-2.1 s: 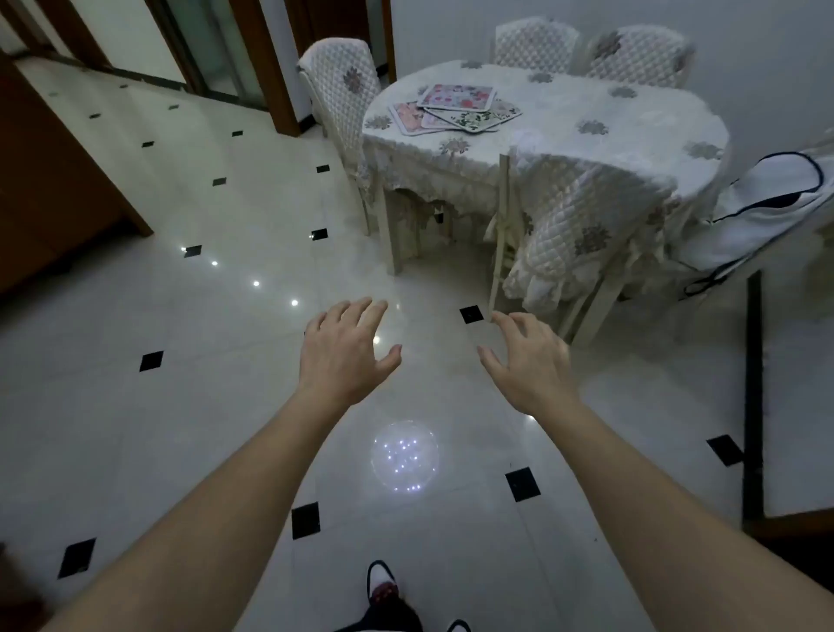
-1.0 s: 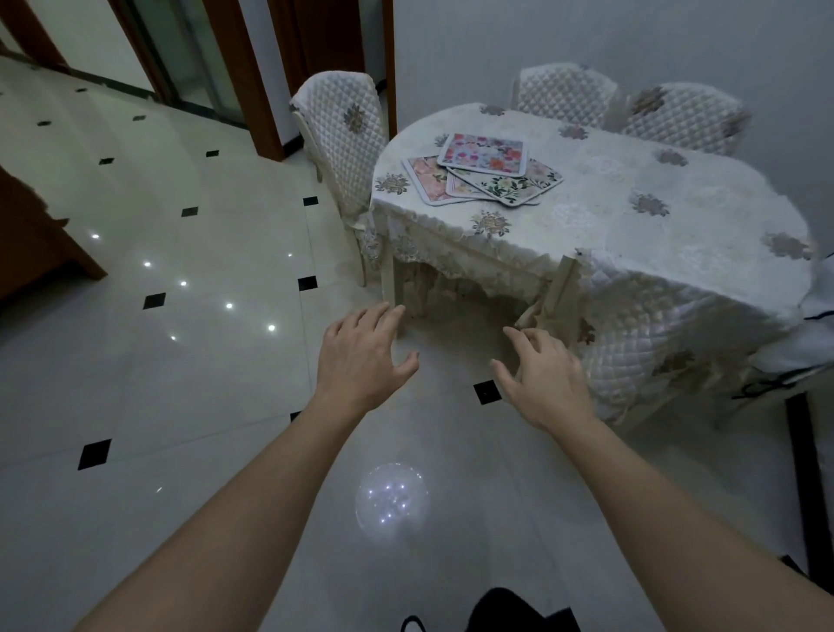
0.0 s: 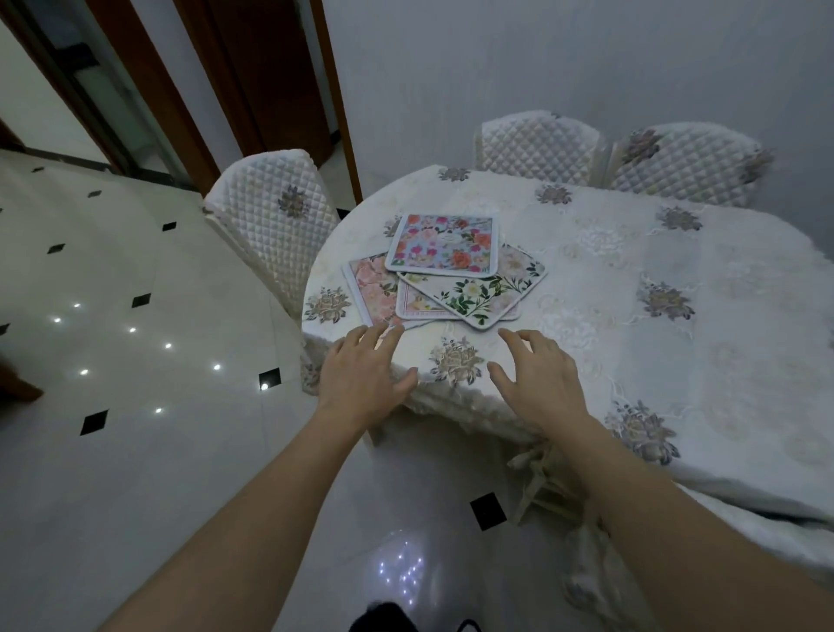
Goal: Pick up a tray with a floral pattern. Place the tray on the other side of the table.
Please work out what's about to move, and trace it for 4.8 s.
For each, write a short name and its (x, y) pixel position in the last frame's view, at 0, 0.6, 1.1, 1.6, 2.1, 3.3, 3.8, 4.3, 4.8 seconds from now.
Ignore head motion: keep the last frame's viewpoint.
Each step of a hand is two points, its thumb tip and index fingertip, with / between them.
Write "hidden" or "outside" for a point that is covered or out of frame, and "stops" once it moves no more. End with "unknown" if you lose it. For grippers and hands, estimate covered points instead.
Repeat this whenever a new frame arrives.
blue tray with pink roses: (443, 244) (443, 244) (443, 244) (447, 241) (447, 250) (476, 229) (539, 290) (640, 392) outside
left hand: (414, 368)/(397, 325) (422, 265)/(414, 241) (415, 222)/(407, 212) (415, 225)/(403, 221) (410, 225)/(404, 228) (430, 199)/(429, 199) (509, 233)/(508, 234) (618, 299)/(616, 298) outside/(820, 476)
right hand: (494, 365)/(505, 335) (487, 273)/(501, 257) (483, 228)/(498, 217) (483, 228)/(499, 222) (477, 232)/(495, 235) (527, 207)/(531, 221) (605, 287)/(606, 308) (739, 450)/(736, 469) outside

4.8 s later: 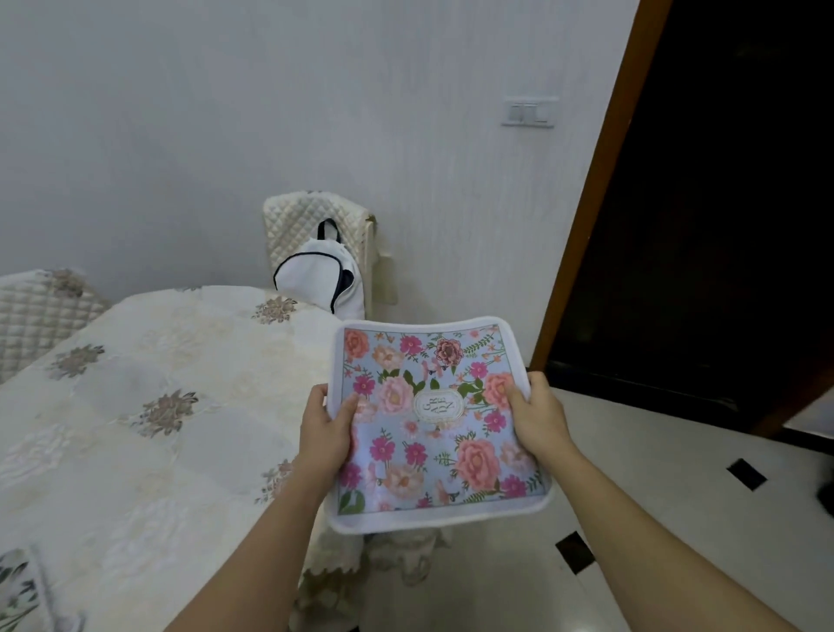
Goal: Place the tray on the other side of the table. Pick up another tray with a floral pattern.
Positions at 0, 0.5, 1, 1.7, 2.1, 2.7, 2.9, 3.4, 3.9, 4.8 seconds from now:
blue tray with pink roses: (437, 420) (404, 369) (306, 349) (244, 421) (254, 424) (254, 427) (244, 436) stops
left hand: (354, 396)/(346, 399) (329, 365)/(322, 371) (231, 370)/(228, 377) (179, 464)/(174, 474) (195, 463)/(188, 476) (208, 450)/(178, 452) (243, 431)/(212, 430) (229, 445)/(188, 452) (223, 432)/(174, 444) outside
right hand: (508, 381)/(512, 390) (456, 326)/(460, 335) (334, 300)/(344, 306) (260, 370)/(267, 372) (266, 373)/(276, 374) (262, 391)/(256, 381) (245, 426)/(231, 408) (260, 404)/(251, 377) (241, 381)/(222, 371) (163, 620)/outside

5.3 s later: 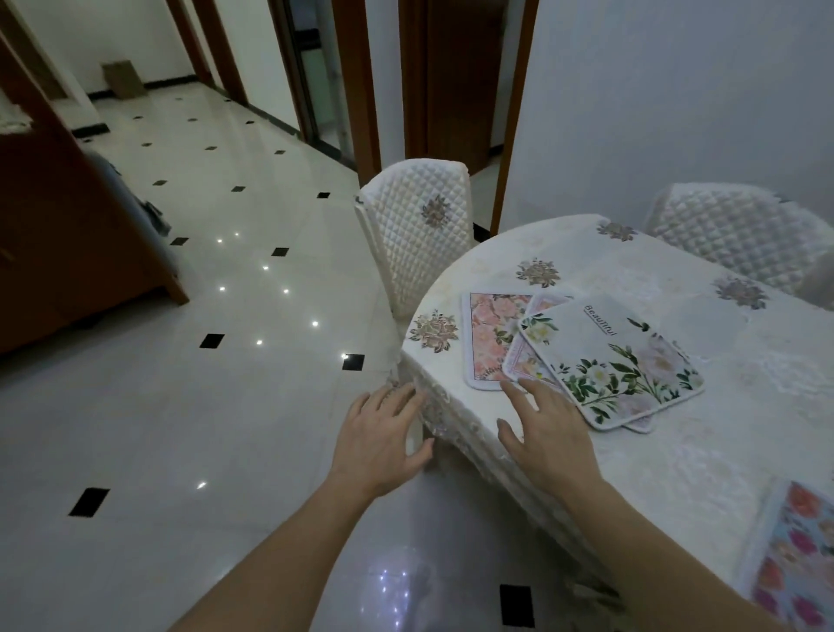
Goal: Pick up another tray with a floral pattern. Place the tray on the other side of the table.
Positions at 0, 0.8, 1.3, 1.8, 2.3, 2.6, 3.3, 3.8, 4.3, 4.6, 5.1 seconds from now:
white floral tray printed 'Beautiful': (610, 360) (610, 360) (600, 360) (597, 370) (597, 374) (602, 363) (616, 333) (557, 319) (420, 299) (349, 291) (267, 246)
left hand: (431, 442)/(420, 394) (540, 341)/(535, 319) (583, 305)/(571, 289) (586, 308)/(569, 300) (582, 313)/(577, 313) (583, 301)/(582, 300) (577, 267)/(580, 264) (507, 264)/(508, 263) (355, 271)/(353, 274) (280, 274)/(281, 277) (199, 228)/(200, 231)
right hand: (504, 426)/(507, 388) (593, 382)/(602, 360) (643, 387)/(662, 370) (654, 396)/(671, 405) (654, 388)/(664, 394) (666, 366)/(679, 370) (693, 328)/(692, 332) (629, 302)/(633, 304) (472, 260)/(484, 258) (388, 250)/(392, 252) (296, 207)/(299, 214)

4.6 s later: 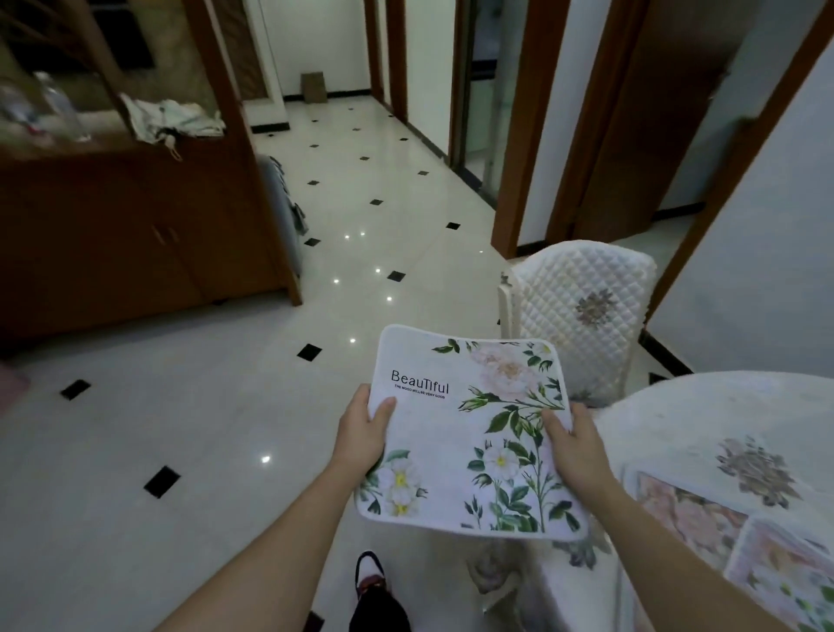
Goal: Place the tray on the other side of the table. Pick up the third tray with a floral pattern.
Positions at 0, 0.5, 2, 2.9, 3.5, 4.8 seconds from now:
white floral tray printed 'Beautiful': (469, 431) (371, 305) (492, 191) (594, 166) (723, 189) outside
left hand: (390, 400)/(389, 400) (316, 291)/(317, 293) (469, 178)/(469, 182) (588, 153)/(589, 156) (724, 172)/(725, 172) outside
right hand: (546, 409)/(548, 405) (430, 290)/(431, 297) (528, 195)/(530, 200) (622, 176)/(623, 180) (755, 207)/(758, 211) outside

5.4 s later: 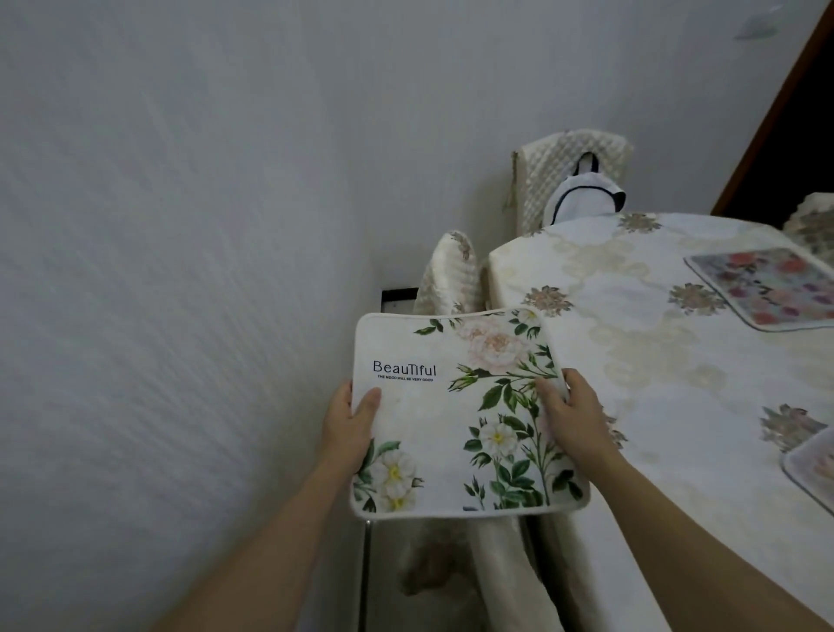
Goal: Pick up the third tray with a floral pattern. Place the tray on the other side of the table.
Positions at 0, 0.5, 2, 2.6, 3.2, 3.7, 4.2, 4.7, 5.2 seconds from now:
white floral tray printed 'Beautiful': (464, 412) (513, 323) (577, 282) (572, 298) (572, 302) stops
left hand: (377, 390)/(376, 389) (454, 287)/(455, 284) (568, 240)/(567, 243) (569, 261)/(567, 264) (566, 270)/(568, 257) (569, 291)/(591, 280) (567, 284)/(589, 272) (601, 276)/(631, 272) (651, 343)/(694, 343)
right hand: (540, 379)/(539, 383) (582, 314)/(583, 316) (609, 295)/(621, 306) (592, 317)/(595, 326) (597, 325)/(612, 340) (570, 300)/(602, 305) (575, 299)/(609, 308) (609, 286)/(644, 295) (658, 369)/(708, 376)

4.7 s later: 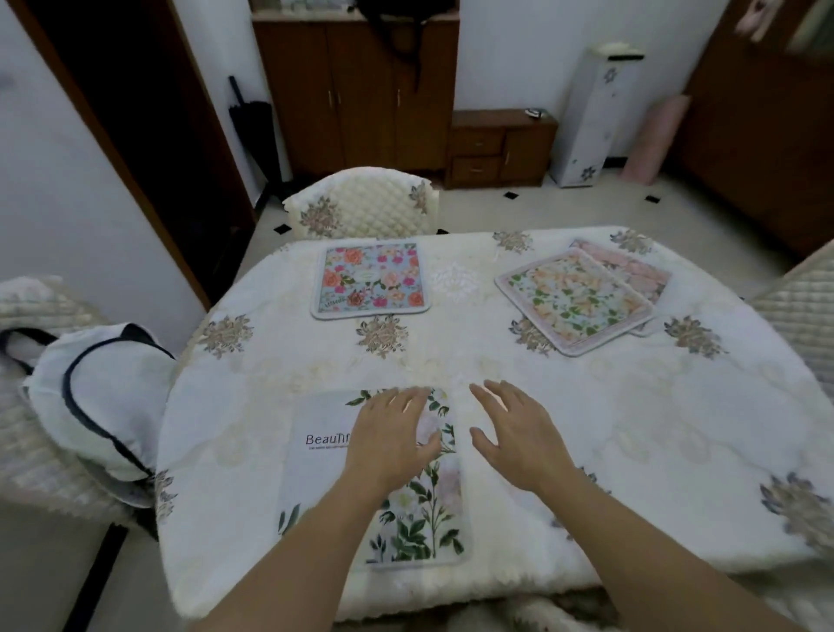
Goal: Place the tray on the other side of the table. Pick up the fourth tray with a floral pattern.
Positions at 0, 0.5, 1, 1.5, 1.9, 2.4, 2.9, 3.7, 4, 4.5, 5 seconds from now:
left hand: (437, 431)/(425, 389) (593, 418)/(571, 375) (689, 416)/(655, 374) (657, 394)/(622, 360) (726, 398)/(696, 361) outside outside (785, 320)/(738, 309) (704, 300)/(669, 291) (605, 291)/(571, 298) (563, 296)/(527, 310)
right hand: (473, 429)/(476, 391) (629, 425)/(630, 384) (737, 422)/(733, 385) (709, 395)/(704, 361) (757, 404)/(757, 372) outside outside (825, 319)/(799, 297) (754, 297)/(732, 276) (648, 281)/(640, 268) (610, 276)/(617, 271)

